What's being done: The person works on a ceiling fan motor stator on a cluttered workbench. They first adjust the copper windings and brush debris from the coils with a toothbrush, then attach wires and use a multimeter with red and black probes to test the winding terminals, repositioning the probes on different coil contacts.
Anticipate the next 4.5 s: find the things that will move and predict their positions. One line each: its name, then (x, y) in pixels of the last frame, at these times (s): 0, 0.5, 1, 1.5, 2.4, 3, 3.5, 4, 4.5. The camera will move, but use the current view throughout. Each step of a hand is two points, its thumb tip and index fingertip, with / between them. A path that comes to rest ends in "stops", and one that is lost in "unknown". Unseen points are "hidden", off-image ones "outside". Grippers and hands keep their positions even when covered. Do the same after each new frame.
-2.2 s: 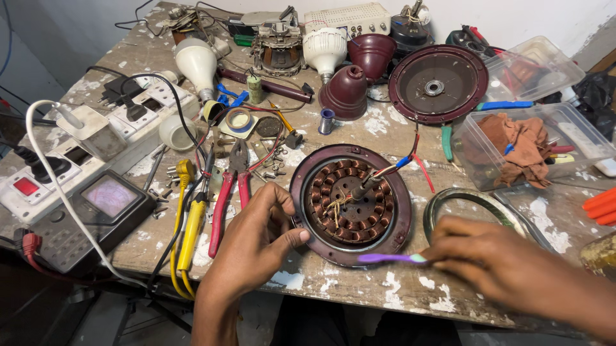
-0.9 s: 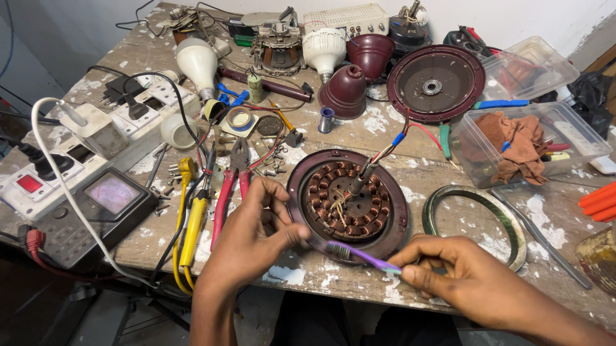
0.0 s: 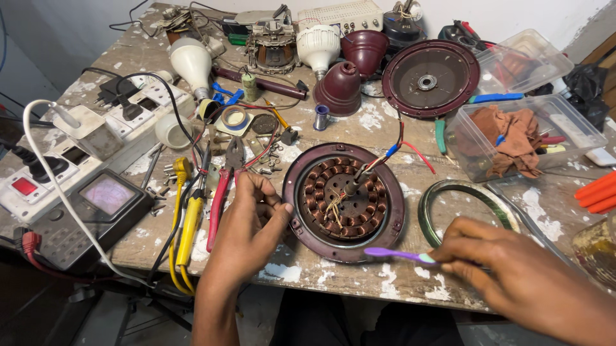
purple toothbrush: (422, 258) (340, 245) (421, 256) (456, 199) (437, 178) (450, 167) (341, 225) (331, 241) (349, 293)
left hand: (287, 206)/(269, 195) (288, 207)/(270, 198) (286, 205)/(268, 197) (287, 206)/(267, 198) (288, 204)/(268, 197) (286, 201)/(271, 194) (286, 202)/(282, 183) (283, 204)/(271, 195) (280, 205)/(273, 190)
right hand: (453, 273)/(440, 259) (363, 266)/(360, 251) (456, 272)/(442, 258) (502, 229)/(473, 201) (470, 196)/(452, 176) (475, 186)/(472, 173) (368, 256)/(356, 229) (354, 277)/(344, 246) (374, 326)/(355, 309)

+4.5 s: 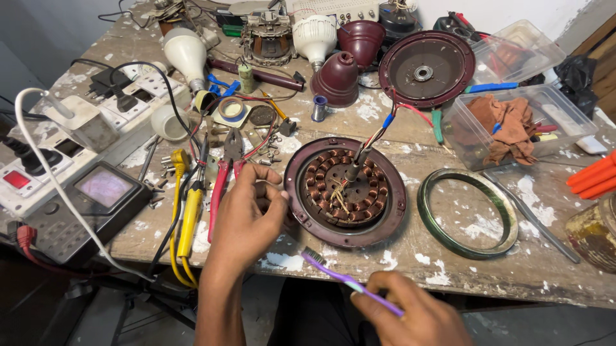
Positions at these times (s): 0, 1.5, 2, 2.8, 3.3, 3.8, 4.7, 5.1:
purple toothbrush: (351, 283) (339, 242) (333, 231) (331, 230) (360, 248) (396, 246) (429, 234) (464, 192)
right hand: (377, 314)/(358, 298) (342, 288)/(346, 270) (340, 276)/(334, 251) (325, 268)/(325, 253) (369, 291)/(360, 272) (407, 283)/(389, 263) (446, 267)/(428, 248) (490, 208)/(469, 197)

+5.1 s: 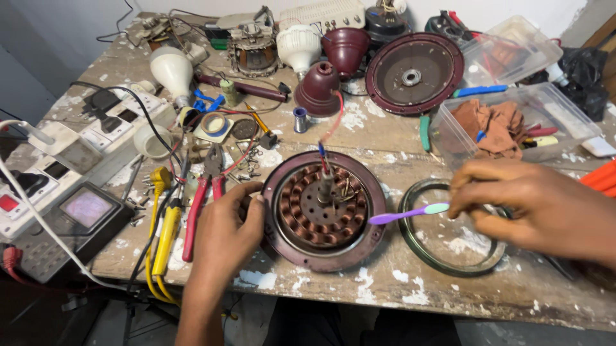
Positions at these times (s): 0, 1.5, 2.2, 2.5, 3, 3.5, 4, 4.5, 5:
purple toothbrush: (429, 210) (413, 117) (393, 161) (392, 165) stops
copper-wound fan stator in maroon housing: (323, 210) (333, 211) (326, 204) (328, 203) (331, 202) (331, 203) (329, 203) (329, 201) (312, 195)
left hand: (257, 198)/(258, 187) (264, 197)/(266, 179) (271, 190)/(260, 174) (313, 232)/(268, 166) (294, 218)/(282, 182) (285, 203)/(281, 181) (284, 201)/(279, 181) (283, 202)/(278, 182) (279, 200)/(270, 184)
right hand: (473, 220)/(452, 209) (432, 130)/(427, 115) (407, 169)/(408, 158) (395, 174)/(397, 163) (352, 227)/(359, 202) (334, 241)/(344, 209) (329, 241)/(340, 210) (393, 237)/(402, 207) (472, 238)/(485, 209)

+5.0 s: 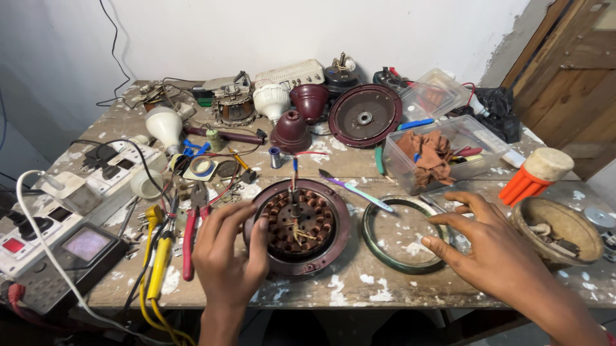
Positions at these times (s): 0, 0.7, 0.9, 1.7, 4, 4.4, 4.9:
teal multimeter with red and black probes: (387, 78) (387, 78) (387, 78) (387, 78) hidden (556, 49) (513, 106)
left hand: (260, 221)/(252, 208) (413, 137)/(382, 123) (406, 121)/(373, 113) (396, 120)/(375, 115) (402, 130)/(382, 134) (405, 144)/(391, 147) (389, 202)/(392, 197)
right hand: (424, 241)/(433, 217) (459, 198)/(463, 178) (456, 194)/(457, 175) (463, 100)/(467, 89) outside (544, 58)/(544, 58) (498, 117)/(495, 116)

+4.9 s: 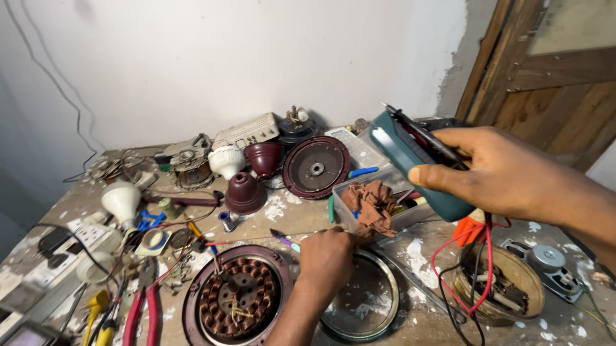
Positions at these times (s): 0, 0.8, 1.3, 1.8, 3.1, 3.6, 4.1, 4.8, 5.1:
green metal rotor ring: (354, 294) (350, 307) outside (78, 314) (175, 187) (183, 187) (169, 185) (142, 191) (130, 183)
teal multimeter with red and black probes: (424, 165) (468, 112) (365, 197) (323, 225) (314, 237) (313, 238) (308, 235) (289, 247) (289, 247)
left hand: (344, 256)/(348, 249) (330, 246)/(332, 228) (16, 333)/(14, 319) (36, 292)/(34, 267) (149, 191)/(144, 182) (156, 184)/(150, 181) (141, 192)/(132, 185) (123, 208)/(108, 207) (114, 208)/(96, 206)
right hand: (410, 179)/(418, 171) (464, 130)/(464, 129) (365, 199)/(375, 197) (327, 243)/(343, 209) (313, 259)/(325, 212) (313, 261)/(327, 213) (307, 247)/(328, 208) (229, 201)/(231, 182) (212, 205)/(209, 189)

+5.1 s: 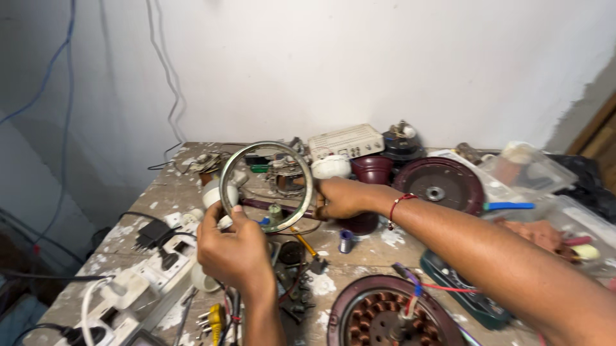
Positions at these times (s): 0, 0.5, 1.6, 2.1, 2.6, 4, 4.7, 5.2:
purple toothbrush: (462, 332) (462, 332) (462, 332) (462, 332) (462, 332) (447, 307) stops
copper-wound fan stator in maroon housing: (395, 327) (395, 327) (395, 327) (395, 327) (395, 327) outside stops
green metal rotor ring: (267, 186) (257, 182) (284, 202) (295, 208) (302, 213) (315, 219) stops
pale green capacitor: (275, 214) (274, 215) (300, 292) (300, 292) (300, 292) hidden hidden hidden
left hand: (237, 211)/(219, 206) (227, 210)/(208, 205) (263, 215)/(250, 215) (273, 217)/(266, 226) (278, 218)/(268, 224) (367, 268)/(370, 256) (371, 266)/(374, 254) (361, 241)/(356, 231)
right hand: (316, 218)/(309, 199) (276, 201)/(275, 202) (367, 219)/(375, 213) (377, 229)/(383, 223) (406, 236)/(412, 230) outside/(489, 344) (473, 291)/(482, 277) (461, 266)/(462, 256)

